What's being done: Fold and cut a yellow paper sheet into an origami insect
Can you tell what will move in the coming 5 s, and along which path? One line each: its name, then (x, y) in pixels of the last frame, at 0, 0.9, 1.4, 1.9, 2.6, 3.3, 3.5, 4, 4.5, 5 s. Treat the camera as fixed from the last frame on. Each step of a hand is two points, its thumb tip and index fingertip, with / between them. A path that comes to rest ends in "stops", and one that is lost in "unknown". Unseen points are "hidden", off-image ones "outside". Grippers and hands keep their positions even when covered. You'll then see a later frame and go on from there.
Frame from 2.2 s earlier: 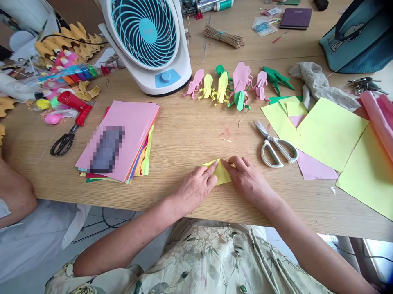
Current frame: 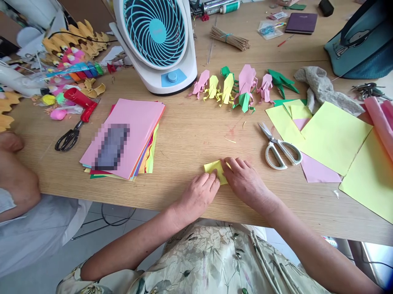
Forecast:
left hand: (215, 188)/(217, 180) (214, 191)/(218, 177) (214, 190)/(218, 177) (214, 191)/(218, 177) (214, 191)/(218, 178) (214, 191)/(219, 179) (199, 170)/(205, 163) (202, 165)/(204, 169) (201, 163)/(207, 163) (212, 164)/(211, 164)

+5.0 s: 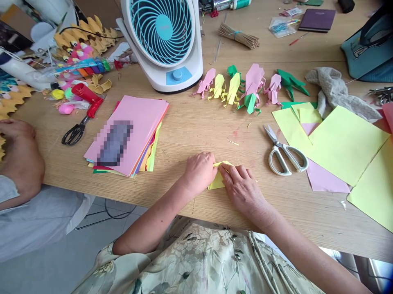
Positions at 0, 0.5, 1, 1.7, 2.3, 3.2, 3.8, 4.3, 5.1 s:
folded yellow origami paper: (219, 176) (219, 175) (219, 175) (219, 175) (218, 175) (227, 166) (224, 176) (224, 176) (219, 174)
left hand: (213, 165)/(212, 165) (213, 165)/(214, 167) (212, 165)/(213, 167) (213, 166)/(212, 168) (213, 161)/(211, 168) (224, 184)/(227, 167) (225, 194)/(224, 168) (226, 193)/(224, 168) (215, 189)/(207, 163)
right hand: (227, 182)/(218, 169) (226, 182)/(219, 168) (226, 182)/(218, 168) (226, 182)/(219, 168) (226, 182)/(220, 168) (227, 182)/(220, 171) (232, 178)/(222, 163) (232, 178)/(225, 163) (233, 176)/(226, 162)

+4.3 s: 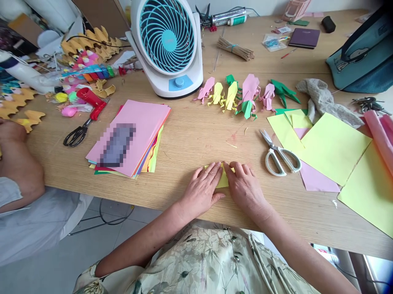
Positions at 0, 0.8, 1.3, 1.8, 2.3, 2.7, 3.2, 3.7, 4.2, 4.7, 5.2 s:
folded yellow origami paper: (223, 177) (219, 175) (220, 176) (219, 176) (221, 172) stops
left hand: (225, 193)/(223, 169) (215, 189)/(208, 165) (211, 197)/(219, 179) (206, 196)/(215, 183) (207, 196)/(216, 183) (204, 192)/(217, 184) (204, 195)/(218, 184) (204, 196)/(217, 184) (204, 193)/(217, 183) (208, 209)/(215, 179) (207, 202)/(215, 178)
right hand: (231, 179)/(224, 164) (232, 177)/(225, 164) (231, 177)/(225, 163) (231, 176)/(225, 164) (223, 195)/(216, 184) (225, 195)/(217, 181) (225, 194)/(216, 179) (225, 195)/(217, 180) (220, 203)/(210, 189) stops

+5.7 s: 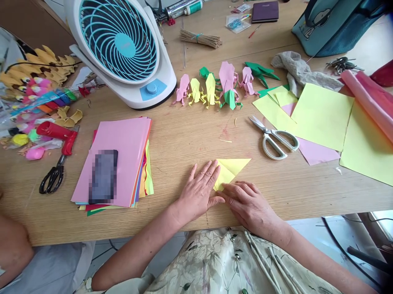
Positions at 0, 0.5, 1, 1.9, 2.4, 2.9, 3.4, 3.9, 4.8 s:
folded yellow origami paper: (227, 170) (224, 170) (222, 171) (227, 169) (225, 170) (225, 172) (221, 174) stops
left hand: (226, 200)/(221, 167) (222, 192)/(215, 161) (210, 196)/(207, 168) (219, 182)/(221, 170) (220, 180)/(221, 169) (220, 181)/(223, 169) (220, 181)/(221, 169) (216, 179)/(218, 170) (216, 180)/(220, 170)
right hand: (229, 203)/(216, 194) (229, 204)/(217, 194) (230, 204)/(216, 193) (244, 155)/(244, 148) (231, 161)/(237, 144) (233, 163)/(235, 160) (230, 176)/(221, 171) (229, 185)/(220, 179) (233, 188)/(219, 180)

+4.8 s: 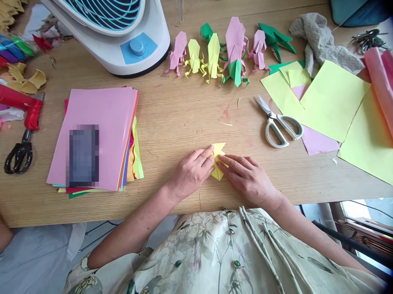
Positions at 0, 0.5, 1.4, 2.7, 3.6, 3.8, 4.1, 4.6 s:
left hand: (212, 166)/(216, 156) (211, 167)/(218, 158) (210, 167)/(218, 159) (209, 167)/(218, 153) (215, 167)/(219, 154) (217, 167)/(220, 154) (222, 169)/(221, 156) (224, 170)/(221, 154)
right hand: (228, 175)/(215, 166) (228, 175)/(214, 166) (232, 184)/(219, 177) (232, 183)/(219, 177) (231, 183)/(217, 179) (232, 184)/(219, 180) (231, 186)/(220, 183) (229, 172)/(221, 159)

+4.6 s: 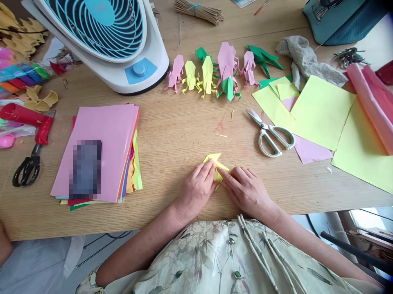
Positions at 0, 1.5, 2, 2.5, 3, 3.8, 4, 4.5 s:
folded yellow origami paper: (216, 167) (217, 168) (218, 168) (218, 170) (218, 168) (219, 163) (223, 161) (232, 154)
left hand: (220, 180)/(217, 165) (217, 181)/(217, 163) (216, 180)/(217, 163) (217, 181)/(218, 164) (219, 177)/(218, 162) (218, 170)/(211, 155) (224, 168)/(217, 156) (248, 157)/(234, 146)
right hand: (225, 183)/(217, 169) (225, 183)/(220, 171) (221, 182)/(221, 167) (229, 186)/(228, 171) (234, 187)/(229, 176) (245, 186)/(235, 175) (252, 186)/(242, 175) unknown

